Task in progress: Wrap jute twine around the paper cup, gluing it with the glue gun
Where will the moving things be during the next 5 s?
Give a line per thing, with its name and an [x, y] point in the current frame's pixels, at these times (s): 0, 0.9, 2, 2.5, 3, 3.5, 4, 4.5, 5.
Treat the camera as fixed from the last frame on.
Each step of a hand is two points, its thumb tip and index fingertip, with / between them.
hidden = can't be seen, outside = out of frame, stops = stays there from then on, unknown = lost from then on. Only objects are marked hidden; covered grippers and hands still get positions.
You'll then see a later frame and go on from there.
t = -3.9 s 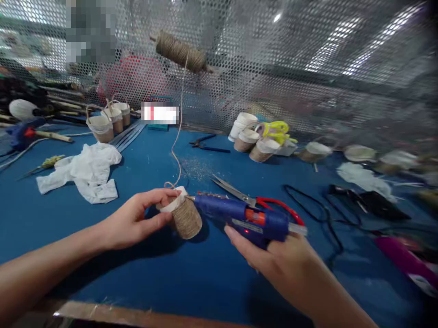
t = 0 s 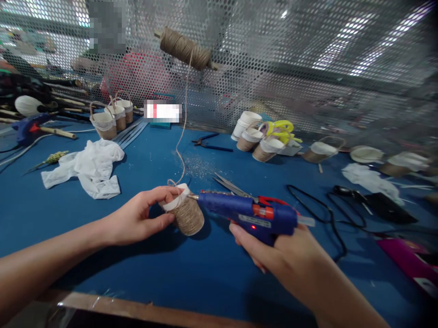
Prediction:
twine-wrapped paper cup: [187, 212] [184, 206] [185, 231] [187, 237] [189, 244] [192, 233] [189, 218] [193, 218] [192, 222]
blue hot glue gun: [255, 215] [239, 163] [236, 174] stops
jute twine strand: [182, 162] [182, 162] [197, 164] [198, 167] [199, 165] [200, 162] stops
left hand: [176, 216]/[174, 216] [172, 213]/[174, 212] [176, 226]/[175, 227] [174, 232]/[170, 233] [172, 238]/[168, 239] [174, 224]/[182, 215] [162, 179]/[154, 188] [164, 176]/[151, 189] [164, 185]/[166, 189]
right hand: [237, 224]/[237, 242] [235, 166]/[236, 166] [198, 191]/[204, 199] [198, 198]/[200, 205] [196, 198]/[197, 204] [203, 191]/[205, 199] [206, 187]/[207, 192] [210, 187]/[212, 193] [206, 188]/[208, 194]

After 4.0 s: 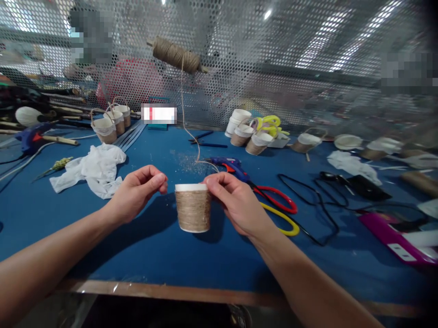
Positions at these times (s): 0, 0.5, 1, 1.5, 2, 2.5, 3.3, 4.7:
twine-wrapped paper cup: [193, 208] [196, 207] [196, 211] [193, 213] [191, 213] [190, 213] [188, 218] [185, 203]
blue hot glue gun: [232, 168] [232, 168] [232, 168] [232, 168] [232, 168] [232, 168] [232, 168] [255, 189]
jute twine strand: [198, 157] [198, 155] [197, 156] [196, 158] [195, 159] [194, 159] [191, 159] [186, 154]
left hand: [167, 175]/[160, 184] [168, 173]/[157, 185] [168, 181]/[170, 185] [185, 204]/[176, 191] [189, 210]/[181, 213] [189, 213]/[180, 215] [185, 210]/[180, 213] [178, 198]/[174, 203]
right hand: [206, 179]/[207, 185] [209, 179]/[212, 185] [206, 180]/[208, 186] [200, 190]/[208, 199] [200, 190]/[207, 202] [196, 191]/[203, 201] [191, 195]/[199, 207] [231, 200]/[231, 208]

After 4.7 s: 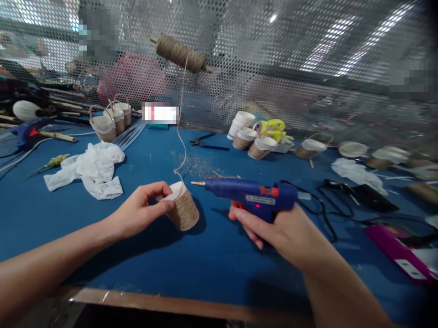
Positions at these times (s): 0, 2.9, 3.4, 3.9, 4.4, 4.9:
blue hot glue gun: [257, 197] [249, 208] [249, 207] [247, 208] [248, 208] [246, 222]
right hand: [231, 208]/[230, 215] [230, 217]/[257, 245] [229, 220]/[252, 247] [227, 220]/[248, 244] [229, 222]/[254, 249] [231, 225]/[236, 246]

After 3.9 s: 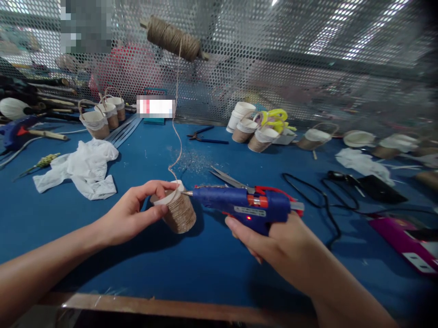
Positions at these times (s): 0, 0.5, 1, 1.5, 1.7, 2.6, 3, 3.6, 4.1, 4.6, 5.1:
twine-wrapped paper cup: [178, 210] [178, 209] [178, 209] [178, 209] [178, 209] [178, 209] [178, 209] [177, 211] [175, 210] [176, 219] [169, 221]
blue hot glue gun: [246, 205] [247, 204] [245, 220] [246, 204] [242, 199] [247, 212] [242, 196] [240, 163] [224, 157] [226, 162] [226, 162]
jute twine strand: [181, 151] [181, 151] [181, 151] [181, 151] [181, 151] [181, 151] [181, 151] [181, 151] [181, 151] [172, 148] [189, 151]
right hand: [225, 218]/[247, 242] [227, 219]/[254, 249] [229, 224]/[234, 246] [228, 222]/[237, 242] [223, 211]/[252, 243] [224, 225]/[246, 250] [222, 207]/[246, 232] [229, 170]/[231, 177] [220, 154]/[220, 152] [179, 177]/[182, 182] [198, 196]/[208, 209]

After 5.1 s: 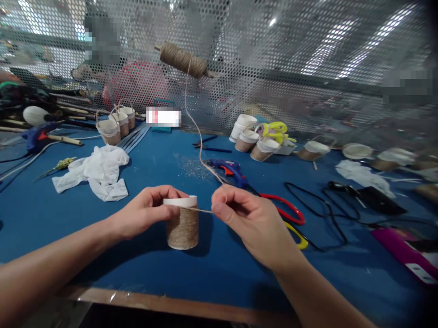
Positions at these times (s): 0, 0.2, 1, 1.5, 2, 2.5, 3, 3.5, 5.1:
twine-wrapped paper cup: [181, 222] [181, 225] [183, 228] [188, 232] [193, 225] [196, 221] [198, 222] [196, 222] [193, 210]
blue hot glue gun: [230, 169] [230, 169] [230, 169] [230, 169] [230, 169] [230, 169] [230, 169] [230, 169] [250, 209]
jute twine strand: [201, 159] [205, 161] [200, 162] [201, 159] [205, 157] [206, 159] [195, 160] [194, 160] [190, 158]
left hand: [182, 209]/[176, 212] [184, 208]/[178, 212] [180, 209]/[177, 211] [180, 211]/[179, 215] [179, 205]/[180, 207] [183, 211]/[186, 201] [198, 220]/[196, 214] [192, 212]/[190, 216] [185, 202]/[180, 207]
right hand: [210, 200]/[218, 212] [211, 197]/[217, 208] [205, 196]/[209, 208] [205, 194]/[204, 202] [211, 190]/[213, 202] [208, 194]/[219, 203] [197, 199]/[208, 209] [192, 202]/[205, 211] [232, 219]/[236, 228]

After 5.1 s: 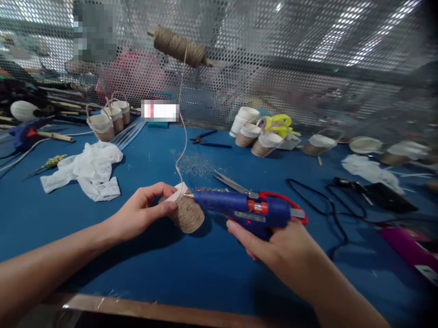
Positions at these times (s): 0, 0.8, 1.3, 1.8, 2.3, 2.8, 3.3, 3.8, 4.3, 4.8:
blue hot glue gun: [248, 210] [251, 223] [254, 222] [255, 215] [255, 206] [258, 205] [256, 205] [256, 205] [257, 208] [252, 201]
left hand: [179, 203]/[173, 208] [176, 204]/[174, 211] [178, 205]/[174, 213] [176, 207]/[169, 213] stops
right hand: [229, 220]/[232, 231] [235, 232]/[223, 239] [236, 226]/[237, 248] [237, 226]/[260, 260] [237, 217]/[268, 254] [235, 216]/[264, 247] [234, 217]/[268, 251] [235, 219]/[270, 253] [235, 219]/[272, 255] [232, 214]/[259, 245]

